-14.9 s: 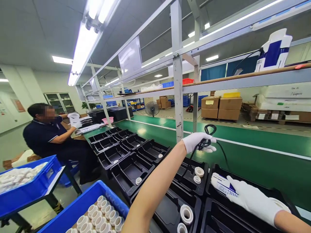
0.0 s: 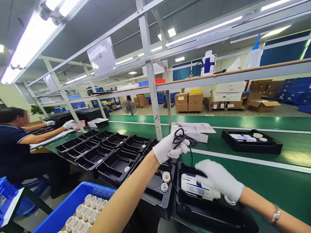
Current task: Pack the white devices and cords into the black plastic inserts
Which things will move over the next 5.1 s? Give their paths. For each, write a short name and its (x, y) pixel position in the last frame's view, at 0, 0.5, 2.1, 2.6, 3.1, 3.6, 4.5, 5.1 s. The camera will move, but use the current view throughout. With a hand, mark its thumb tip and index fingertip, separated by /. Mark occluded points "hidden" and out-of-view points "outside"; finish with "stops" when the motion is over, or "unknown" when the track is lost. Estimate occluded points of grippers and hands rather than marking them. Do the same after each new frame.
white and blue corded device: (199, 187) (201, 189) (197, 183) (221, 170) (298, 164) hidden hidden hidden
black plastic insert: (211, 202) (211, 202) (211, 202) (231, 177) (298, 171) hidden hidden hidden
black plastic insert: (155, 181) (155, 181) (155, 181) (155, 181) (153, 182) (155, 182) (151, 180) (167, 180)
black plastic insert: (155, 149) (155, 149) (155, 149) (155, 149) (155, 149) (155, 149) (164, 152) (172, 153)
black plastic insert: (117, 165) (117, 165) (117, 165) (117, 165) (117, 165) (121, 169) (126, 173) (128, 177)
left hand: (180, 130)/(189, 144) (179, 106)/(193, 118) (196, 176)/(194, 178) (212, 164)/(210, 159) (156, 174)/(158, 169) (121, 156)/(125, 152) (125, 148)/(124, 143) (122, 151)/(122, 146)
right hand: (195, 174)/(195, 166) (186, 148)/(187, 153) (208, 184)/(208, 184) (245, 196)/(245, 194) unknown

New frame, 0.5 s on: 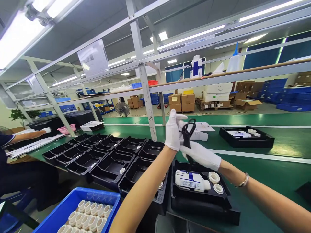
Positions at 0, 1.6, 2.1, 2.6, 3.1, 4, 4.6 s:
white and blue corded device: (191, 181) (190, 179) (211, 164) (271, 154) hidden hidden hidden
black plastic insert: (202, 193) (202, 193) (219, 170) (270, 159) hidden hidden hidden
black plastic insert: (145, 180) (145, 180) (145, 180) (149, 182) (151, 182) (147, 180) (162, 179)
black plastic insert: (152, 150) (152, 150) (152, 150) (152, 150) (152, 150) (159, 152) (167, 152)
black plastic insert: (112, 168) (112, 168) (112, 168) (112, 168) (115, 172) (121, 176) (123, 180)
left hand: (170, 107)/(183, 117) (190, 172)/(188, 175) (203, 160)/(201, 156) (152, 173)/(154, 169) (116, 159)/(120, 154) (120, 151)/(118, 146) (117, 154)/(116, 148)
right hand: (178, 146)/(179, 150) (200, 179)/(200, 179) (232, 187)/(232, 185) unknown

